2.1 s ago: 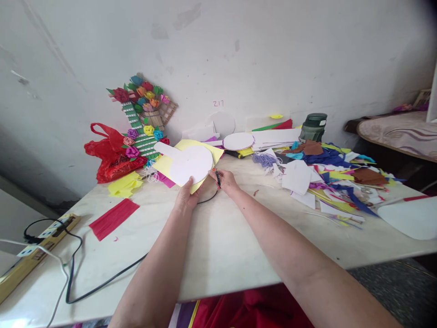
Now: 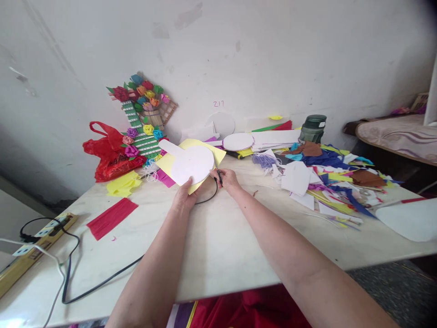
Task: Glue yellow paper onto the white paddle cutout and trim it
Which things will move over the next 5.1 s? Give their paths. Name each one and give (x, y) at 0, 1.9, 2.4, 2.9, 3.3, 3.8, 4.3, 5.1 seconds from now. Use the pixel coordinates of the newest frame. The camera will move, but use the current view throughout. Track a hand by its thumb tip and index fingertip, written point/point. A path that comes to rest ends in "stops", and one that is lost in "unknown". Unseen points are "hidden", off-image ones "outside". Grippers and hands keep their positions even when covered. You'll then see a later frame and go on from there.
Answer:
white paddle cutout with yellow paper backing: (190, 164) (192, 165) (190, 165) (191, 166) (191, 165) (189, 166) (183, 169) (181, 166)
black-handled scissors: (219, 176) (220, 174) (216, 176) (216, 177) (215, 176) (213, 178) stops
left hand: (192, 178)/(190, 174) (192, 179)/(188, 174) (175, 174)/(177, 173) (205, 171)/(210, 183) (209, 174)/(213, 180) (195, 175)/(208, 174) (193, 176)/(197, 173) (195, 177)/(198, 174)
right hand: (212, 172)/(214, 176) (213, 170)/(217, 161) stops

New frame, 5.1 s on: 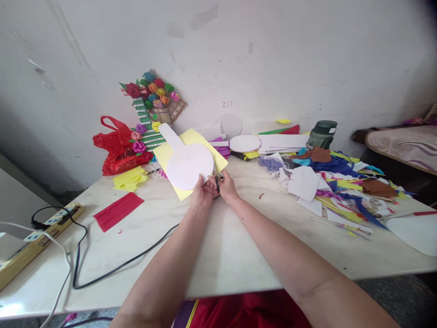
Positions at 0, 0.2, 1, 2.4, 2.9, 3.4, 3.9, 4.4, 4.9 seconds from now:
black-handled scissors: (217, 180) (219, 180) hidden (219, 179) (218, 177) (223, 178) (220, 178) (221, 180) (225, 176)
left hand: (202, 175)/(205, 173) (204, 175)/(207, 172) (203, 176)/(204, 172) (201, 176)/(200, 172) (200, 175)/(200, 171) (199, 176)/(196, 171) (194, 175)/(193, 171) (201, 175)/(201, 170) (205, 176)/(205, 171)

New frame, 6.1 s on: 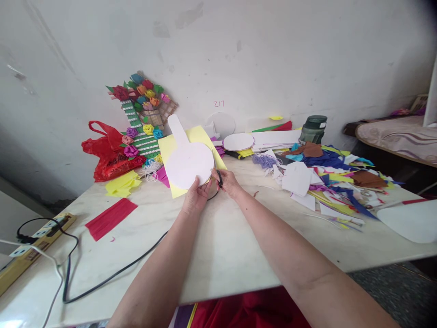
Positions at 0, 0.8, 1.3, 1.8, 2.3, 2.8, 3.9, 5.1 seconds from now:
left hand: (199, 177)/(198, 172) (198, 177)/(196, 172) (196, 178)/(193, 172) (192, 177)/(186, 170) stops
right hand: (212, 170)/(215, 179) (211, 172)/(215, 179) (211, 172)/(216, 181) (206, 176)/(210, 183) (208, 174)/(209, 180) (209, 173)/(212, 169) (209, 174)/(212, 179) (210, 174)/(213, 180)

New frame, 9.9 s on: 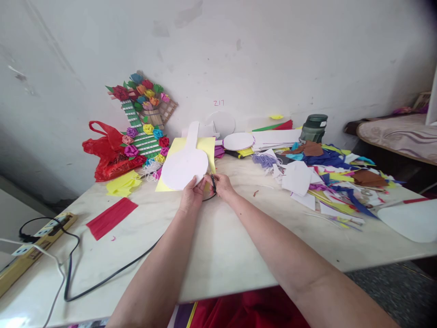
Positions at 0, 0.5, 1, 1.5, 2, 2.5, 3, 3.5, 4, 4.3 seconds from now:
left hand: (197, 178)/(193, 170) (201, 179)/(199, 172) (201, 179)/(197, 172) (199, 178)/(197, 173) (200, 179)/(198, 172) (203, 179)/(200, 172) (201, 180)/(199, 172) (191, 178)/(190, 172) (189, 171)/(197, 167) (193, 176)/(192, 171)
right hand: (204, 176)/(206, 181) (207, 173)/(210, 180) (207, 173)/(211, 180) (206, 174)/(210, 180) (208, 173)/(211, 179) (212, 171)/(216, 179) (212, 171)/(216, 179) (208, 174)/(213, 180) (207, 175)/(208, 179) (203, 180)/(204, 180)

